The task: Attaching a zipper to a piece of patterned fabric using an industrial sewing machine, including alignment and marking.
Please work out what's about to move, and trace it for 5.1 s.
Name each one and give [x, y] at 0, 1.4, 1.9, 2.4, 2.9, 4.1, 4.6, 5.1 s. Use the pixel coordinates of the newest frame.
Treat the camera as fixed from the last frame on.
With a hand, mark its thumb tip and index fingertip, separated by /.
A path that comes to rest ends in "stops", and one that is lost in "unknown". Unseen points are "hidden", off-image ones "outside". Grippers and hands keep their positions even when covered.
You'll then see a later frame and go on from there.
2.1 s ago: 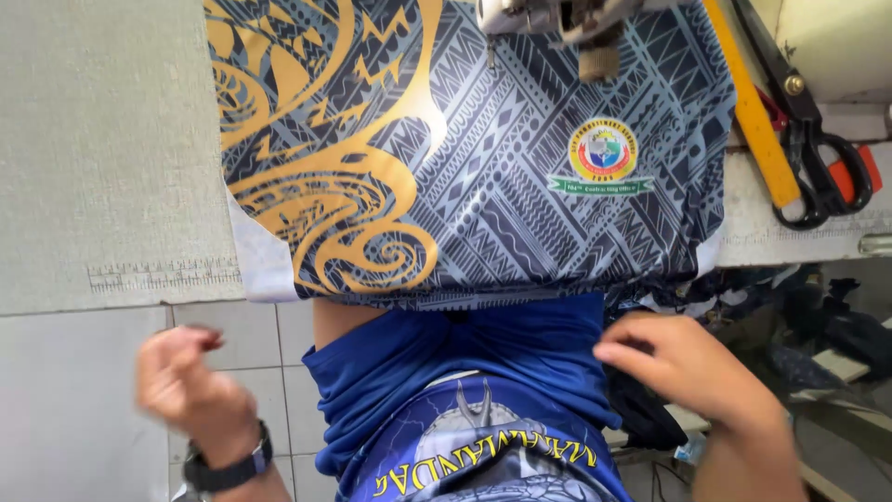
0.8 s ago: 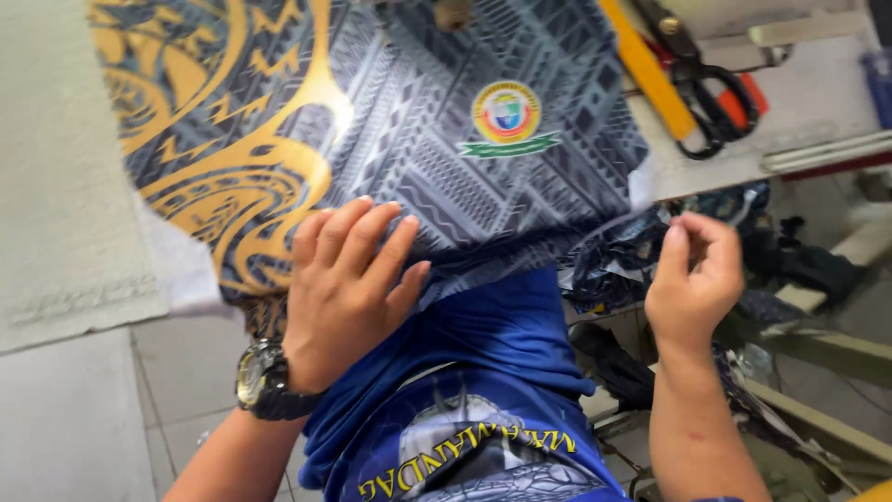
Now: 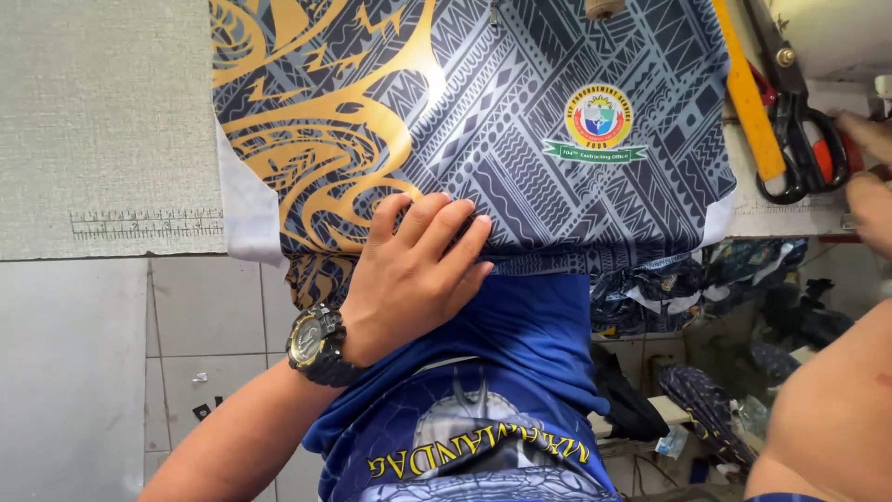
orange square tailor's chalk: [833, 156] [546, 126] [506, 111] [507, 51] [514, 117] [886, 163] [863, 153] [863, 153]
left hand: [490, 258]/[484, 225] [497, 228]/[491, 198] [492, 223]/[483, 194] [489, 223]/[481, 194] [490, 223]/[481, 194] [516, 237]/[518, 201] [508, 246]/[511, 211] [404, 296]/[400, 266]
right hand: [856, 168]/[841, 115] [530, 136]/[541, 81] [503, 109]/[495, 67] [503, 37]/[501, 2] [510, 110]/[507, 76] [891, 150]/outside outside outside

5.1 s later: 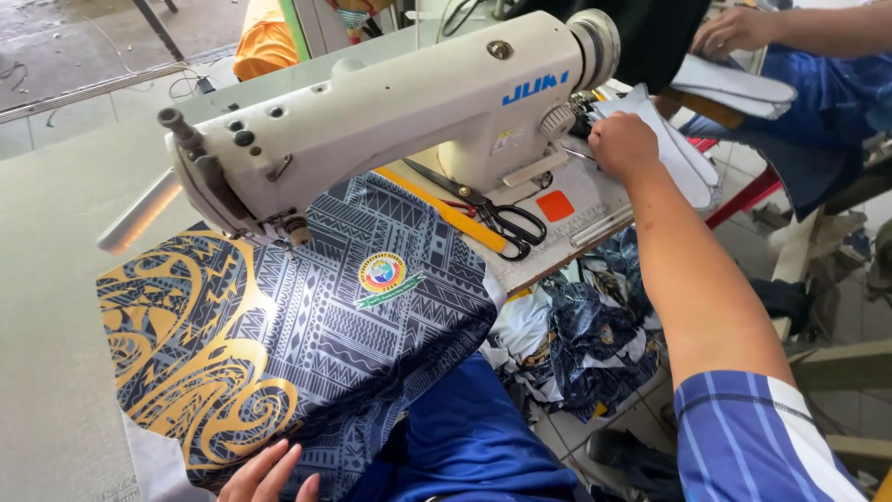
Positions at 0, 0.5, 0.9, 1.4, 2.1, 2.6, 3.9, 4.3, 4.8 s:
black zipper: hidden hidden [661, 104] [582, 291] outside outside [384, 493] [387, 498] [383, 488]
left hand: [311, 470]/[294, 445] [305, 478]/[296, 461] [302, 497]/[293, 476] [374, 494]/[375, 472] [367, 501]/[362, 495] [373, 498]/outside [381, 497]/[378, 490] [381, 488]/[377, 492] [377, 486]/[377, 484]
right hand: [599, 135]/[602, 154] [608, 111]/[612, 112] [691, 75]/[689, 89] [589, 308]/[592, 306] outside outside outside outside outside

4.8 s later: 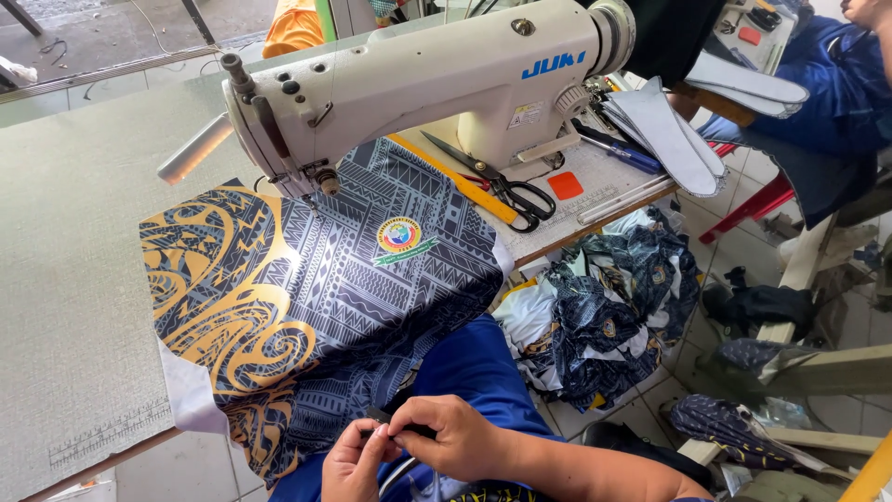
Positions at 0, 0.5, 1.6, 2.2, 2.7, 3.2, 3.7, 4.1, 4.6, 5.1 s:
left hand: [384, 428]/[385, 427] [384, 429]/[383, 429] [387, 430]/[387, 432] [386, 432]/[385, 433] [386, 429]/[388, 434] [388, 431]/[388, 434] [383, 430]/[381, 433] [405, 438]/[411, 417] [412, 447]/[406, 465] [399, 437]/[403, 437]
right hand: [397, 434]/[390, 435] [395, 440]/[391, 435] [396, 439]/[392, 437] [397, 438]/[393, 435] [399, 436]/[397, 435] [401, 436]/[400, 435] [397, 439]/[394, 437] [400, 426]/[400, 426] [407, 417]/[407, 420] [402, 420]/[402, 410]

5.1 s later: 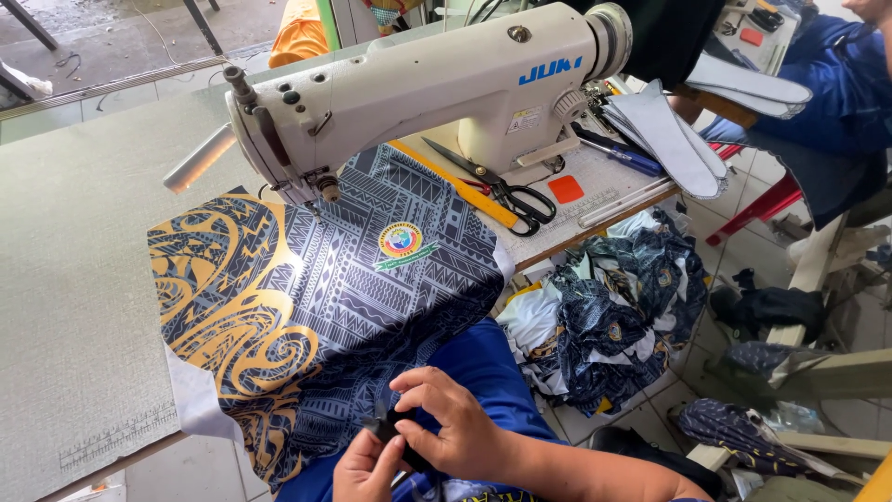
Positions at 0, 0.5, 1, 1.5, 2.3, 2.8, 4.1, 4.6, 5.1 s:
black zipper: [397, 435] [379, 437] [378, 434] [374, 441] [343, 446] [343, 445] [334, 456] [328, 458] [335, 446]
left hand: [402, 439]/[405, 439] [385, 447]/[376, 410] [377, 435]/[376, 448] [359, 435]/[345, 438] [288, 434]/[283, 439] [298, 439]/[289, 434] [276, 433]/[284, 445] [266, 431]/[274, 440] [285, 438]/[280, 418]
right hand: [403, 421]/[402, 411] [394, 445]/[384, 424] [397, 437]/[389, 431] [394, 447]/[393, 448] [395, 457]/[395, 456] [396, 454]/[399, 453] [386, 476]/[397, 474] [379, 487]/[401, 485] [386, 467]/[400, 471]

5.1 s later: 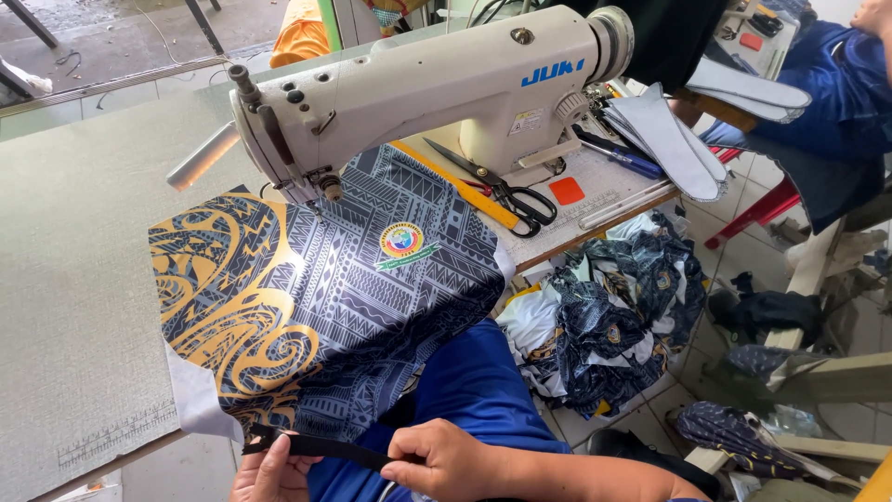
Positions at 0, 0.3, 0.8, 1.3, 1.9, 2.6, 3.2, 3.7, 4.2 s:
black zipper: [334, 449] [335, 455] [330, 458] [339, 454] [379, 448] [379, 451] stops
left hand: [284, 440]/[279, 421] [274, 436]/[289, 437] [269, 431]/[262, 439] [287, 442]/[275, 438] [371, 442]/[371, 432] [365, 440]/[361, 442] [360, 440]/[358, 437] [380, 443]/[372, 449] [380, 444]/[374, 445]
right hand: [386, 470]/[400, 474] [388, 469]/[398, 469] [385, 481]/[411, 481] [389, 476]/[398, 475] [391, 456]/[397, 459] [396, 466]/[418, 470] stops

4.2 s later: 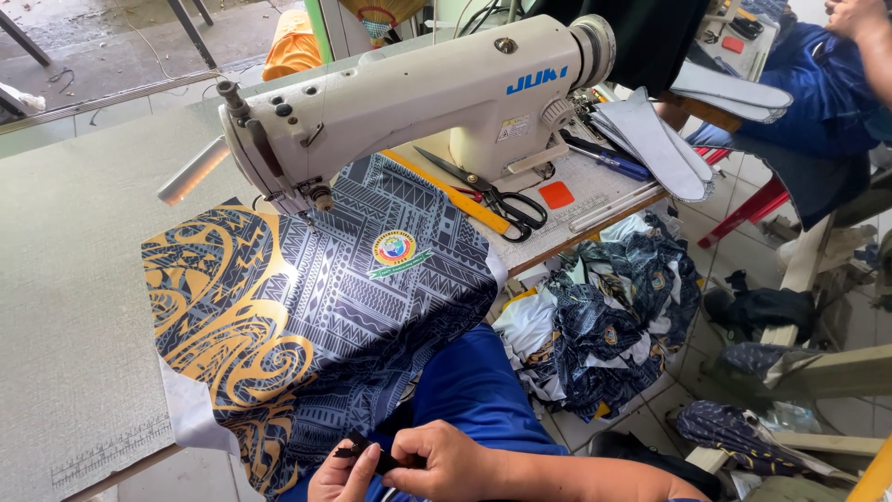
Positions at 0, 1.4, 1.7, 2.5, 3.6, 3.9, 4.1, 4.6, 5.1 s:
black zipper: [383, 459] [383, 459] [383, 459] [379, 456] [377, 464] [375, 459] [380, 459] [376, 453] [325, 353]
left hand: [378, 450]/[372, 452] [378, 448]/[382, 448] [378, 449]/[382, 449] [366, 444]/[377, 450] [356, 442]/[366, 451] [355, 447]/[358, 451] [366, 449]/[366, 453] [362, 443]/[362, 450] [306, 334]/[303, 348]
right hand: [385, 478]/[420, 470] [388, 478]/[417, 471] [387, 478]/[414, 472] [386, 475]/[411, 470] [386, 484]/[414, 482] [387, 477]/[412, 476] [389, 470]/[401, 470] [386, 466]/[397, 465] [355, 385]/[341, 358]

